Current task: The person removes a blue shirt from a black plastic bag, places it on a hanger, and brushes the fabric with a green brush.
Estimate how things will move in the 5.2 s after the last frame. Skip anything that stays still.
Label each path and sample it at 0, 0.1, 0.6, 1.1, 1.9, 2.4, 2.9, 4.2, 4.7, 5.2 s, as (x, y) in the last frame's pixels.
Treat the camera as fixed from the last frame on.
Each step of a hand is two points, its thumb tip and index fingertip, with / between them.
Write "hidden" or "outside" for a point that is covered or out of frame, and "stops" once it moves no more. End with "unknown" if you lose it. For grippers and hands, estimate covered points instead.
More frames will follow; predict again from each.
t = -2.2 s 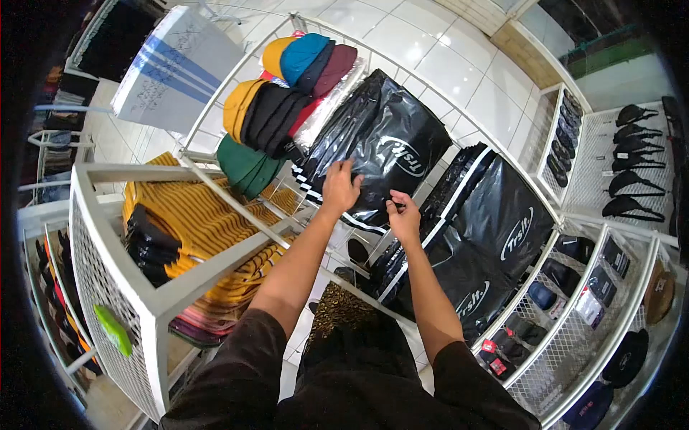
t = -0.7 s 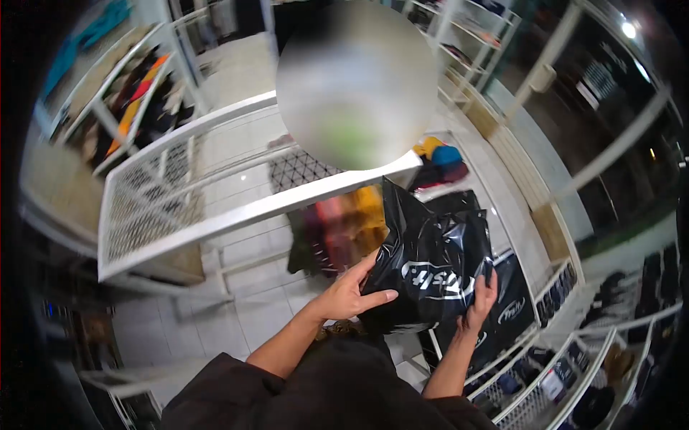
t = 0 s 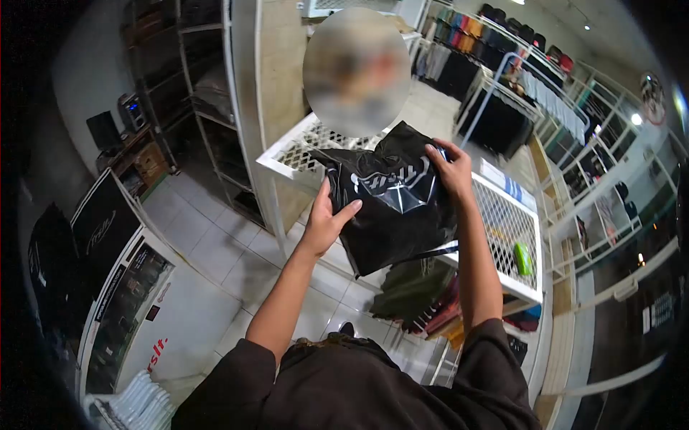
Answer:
black plastic bag with white logo: (392, 200) (386, 179) (377, 174) (386, 169) (384, 170) (384, 175) (382, 177) (312, 155) (317, 116) (331, 150)
left hand: (360, 200)/(351, 172) (356, 183)/(346, 159) (358, 207)/(351, 197) (392, 224)/(392, 212) (311, 161)/(303, 163) (313, 153)/(309, 156) (312, 158)/(309, 158) (231, 144)/(231, 146) (255, 168)/(245, 160) (342, 198)/(340, 190)
right hand: (427, 147)/(433, 142) (412, 123)/(417, 119) (408, 194)/(419, 182) (427, 207)/(442, 200) (425, 199)/(429, 202) (431, 202)/(430, 206) (423, 204)/(429, 204) (350, 158)/(359, 151) (375, 76)/(378, 71) (371, 164)/(396, 163)

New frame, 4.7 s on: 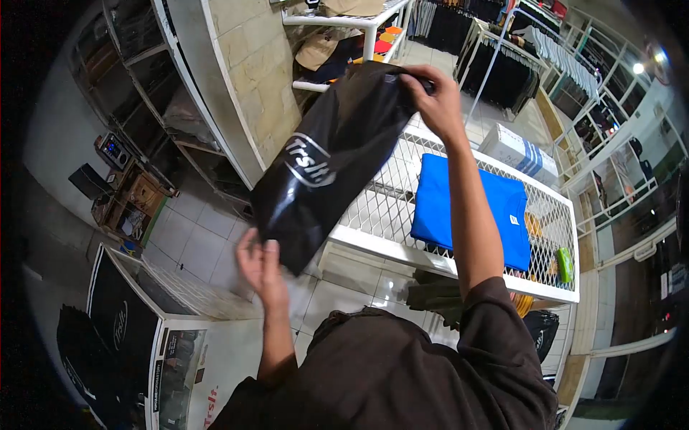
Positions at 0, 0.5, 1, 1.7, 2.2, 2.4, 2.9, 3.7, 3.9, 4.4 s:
black plastic bag with white logo: (332, 156) (354, 183) (350, 179) (352, 193) (359, 222) (355, 229) (264, 269) (120, 314) (125, 314) (125, 320)
left hand: (267, 241)/(250, 228) (383, 250)/(376, 235) (289, 232)/(292, 227) (299, 238)/(292, 223) (302, 211)/(308, 221) (300, 214)/(306, 226) (192, 281)/(203, 273) (86, 348)/(87, 342) (112, 365)/(103, 366) (132, 378)/(125, 377)
right hand: (402, 80)/(404, 70) (406, 190)/(431, 178) (402, 180)/(419, 164) (395, 169)/(410, 162) (406, 187)/(412, 194) (399, 191)/(404, 198) (300, 203)/(301, 210) (95, 253)/(103, 243) (112, 258)/(120, 254) (105, 271)/(110, 260)

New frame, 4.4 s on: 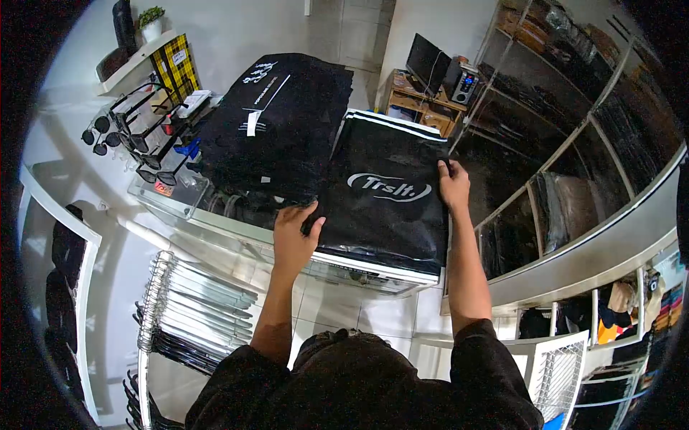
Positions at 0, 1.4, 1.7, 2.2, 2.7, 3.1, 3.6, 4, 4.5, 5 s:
blue T-shirt with white print: (556, 424) (556, 424) (556, 424) (556, 424) (556, 424) outside hidden outside outside hidden
left hand: (322, 220)/(315, 204) (310, 241)/(312, 228) (307, 240)/(305, 222) (450, 355)/(460, 346) outside outside outside outside outside outside
right hand: (440, 162)/(446, 163) (421, 268)/(431, 252) (421, 268)/(435, 251) (486, 371)/(509, 367) outside outside outside outside outside unknown

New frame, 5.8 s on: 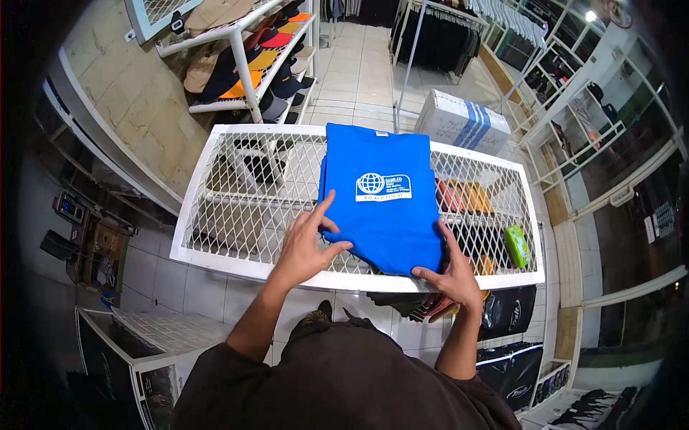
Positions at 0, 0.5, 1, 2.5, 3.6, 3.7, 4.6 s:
blue T-shirt with white print: (381, 197) (380, 199) (382, 202) (372, 221) (370, 231) (372, 232) (358, 214)
left hand: (349, 248)/(331, 194) (342, 246)/(328, 204) (346, 278)/(322, 217) (325, 230)/(301, 202) (429, 181)/(417, 173) (425, 180)/(418, 175) (349, 149)/(356, 148)
right hand: (412, 273)/(441, 221) (416, 270)/(438, 233) (416, 285)/(444, 239) (419, 237)/(444, 215) (406, 300)/(420, 299) (408, 300)/(421, 300) (384, 156)/(386, 153)

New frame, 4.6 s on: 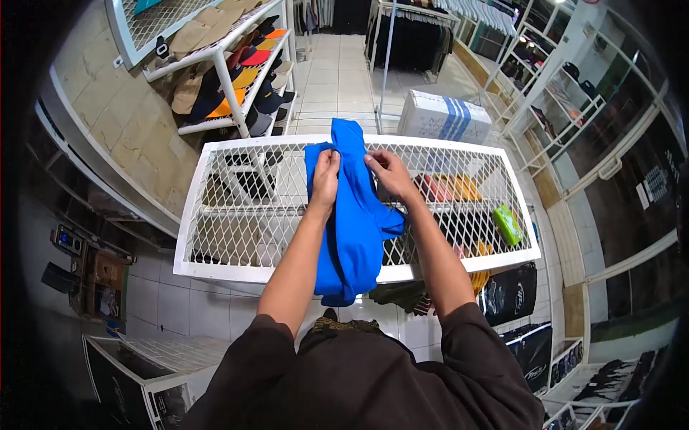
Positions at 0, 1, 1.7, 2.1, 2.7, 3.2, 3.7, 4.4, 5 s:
blue T-shirt with white print: (350, 215) (369, 172) (370, 204) (367, 218) (359, 217) (365, 204) (381, 210) (339, 215) (356, 226)
left hand: (334, 152)/(341, 151) (271, 94)/(268, 96) (324, 284)/(313, 294) (270, 270)/(268, 281) (307, 293)/(295, 288) (322, 286)/(313, 278) (321, 165)/(307, 161) (240, 182)/(229, 182) (294, 292)/(293, 283)
right hand: (368, 155)/(370, 153) (463, 97)/(469, 100) (399, 251)/(407, 258) (464, 234)/(456, 235) (363, 198)/(370, 194) (321, 136)/(330, 139) (378, 156)/(384, 161) (375, 159)/(384, 165) (445, 274)/(453, 274)

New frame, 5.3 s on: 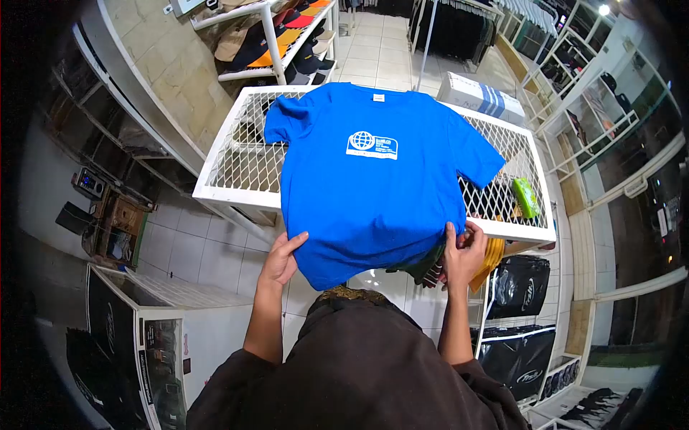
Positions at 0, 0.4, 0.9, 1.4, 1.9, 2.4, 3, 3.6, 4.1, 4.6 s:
blue T-shirt with white print: (372, 177) (371, 183) (369, 192) (368, 177) (378, 168) (383, 136) (378, 153) (392, 167) (381, 186) (345, 255)
left hand: (302, 235)/(309, 223) (274, 235)/(279, 222) (270, 221)/(279, 212) (278, 171)/(296, 165) (296, 147)/(304, 140) (312, 59)/(320, 68) (309, 113)/(301, 102) (277, 216)/(256, 186) (254, 264)/(248, 256) (275, 403)/(269, 398)
right hand: (454, 226)/(465, 226) (470, 223)/(472, 228) (464, 217)/(472, 205) (460, 187)/(466, 177) (475, 167)/(493, 150) (477, 78)/(496, 86) (453, 129)/(473, 120) (466, 236)/(484, 204) (446, 256)/(460, 220) (298, 365)/(282, 356)

